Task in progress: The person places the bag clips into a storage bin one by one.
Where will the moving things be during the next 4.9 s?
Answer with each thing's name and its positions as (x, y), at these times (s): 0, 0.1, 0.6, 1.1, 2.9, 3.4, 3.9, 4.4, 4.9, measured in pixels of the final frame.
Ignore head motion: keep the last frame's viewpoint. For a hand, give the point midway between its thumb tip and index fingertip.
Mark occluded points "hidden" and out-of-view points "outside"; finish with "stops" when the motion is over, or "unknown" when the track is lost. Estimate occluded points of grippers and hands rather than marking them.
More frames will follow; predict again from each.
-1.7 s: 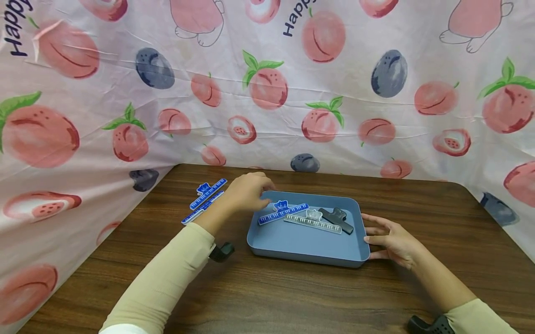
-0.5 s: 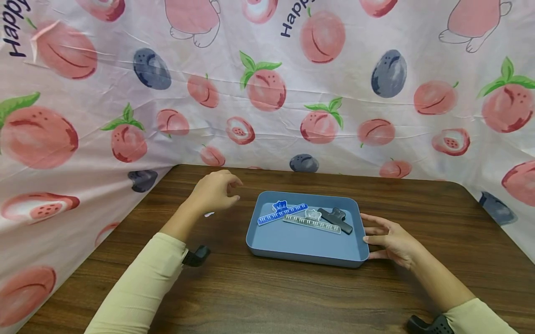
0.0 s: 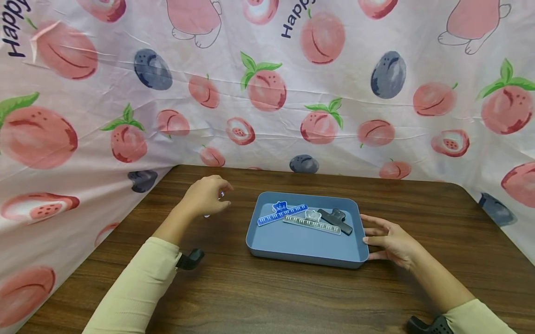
blue piano-key bag clip: (207, 205) (207, 205) (207, 205) (211, 204) (219, 206) (222, 204) (229, 200) (240, 198) (251, 197)
left hand: (222, 197) (221, 198) (212, 203) (207, 209) (213, 210) (216, 208) (222, 204) (232, 203) (243, 202)

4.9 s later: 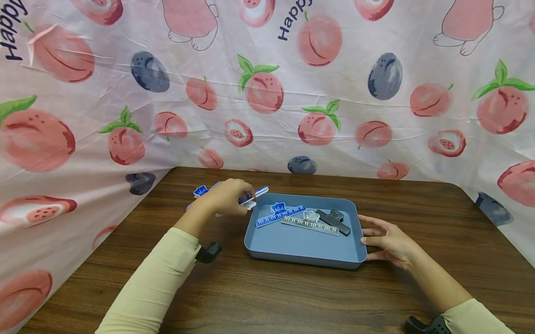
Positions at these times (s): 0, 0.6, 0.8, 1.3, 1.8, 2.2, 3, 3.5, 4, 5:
blue piano-key bag clip: (248, 199) (263, 198) (269, 199) (283, 201) (296, 214) (303, 224) (299, 236) (297, 236) stops
left hand: (241, 204) (256, 203) (262, 204) (275, 206) (286, 220) (293, 228) (287, 242) (288, 242) (287, 232) (269, 212)

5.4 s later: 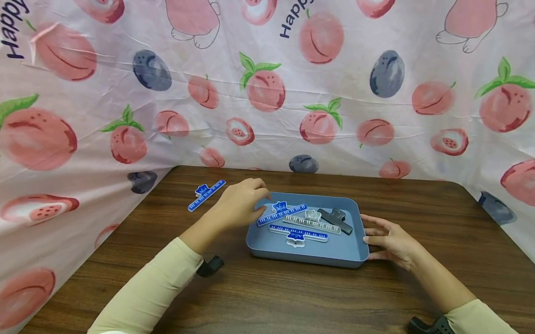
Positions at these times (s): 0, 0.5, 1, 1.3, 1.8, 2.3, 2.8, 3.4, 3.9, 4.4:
left hand: (258, 204) (242, 199) (227, 197) (220, 193) (210, 188) (204, 188) (200, 187) (199, 192) stops

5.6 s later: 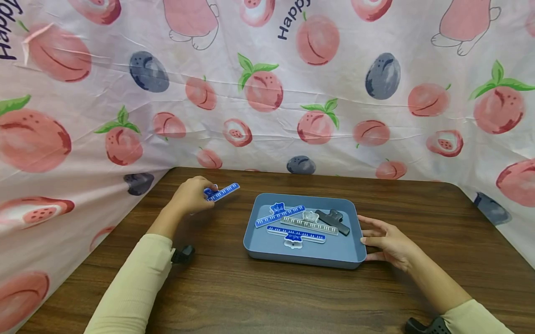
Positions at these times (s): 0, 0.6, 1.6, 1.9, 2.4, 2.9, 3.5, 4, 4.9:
blue piano-key bag clip: (217, 196) (229, 196) (260, 201) (268, 202) (280, 201) (293, 203) (299, 217) (297, 228) (295, 230)
left hand: (206, 196) (218, 197) (248, 203) (256, 204) (268, 204) (282, 204) (292, 215) (289, 222) (291, 213)

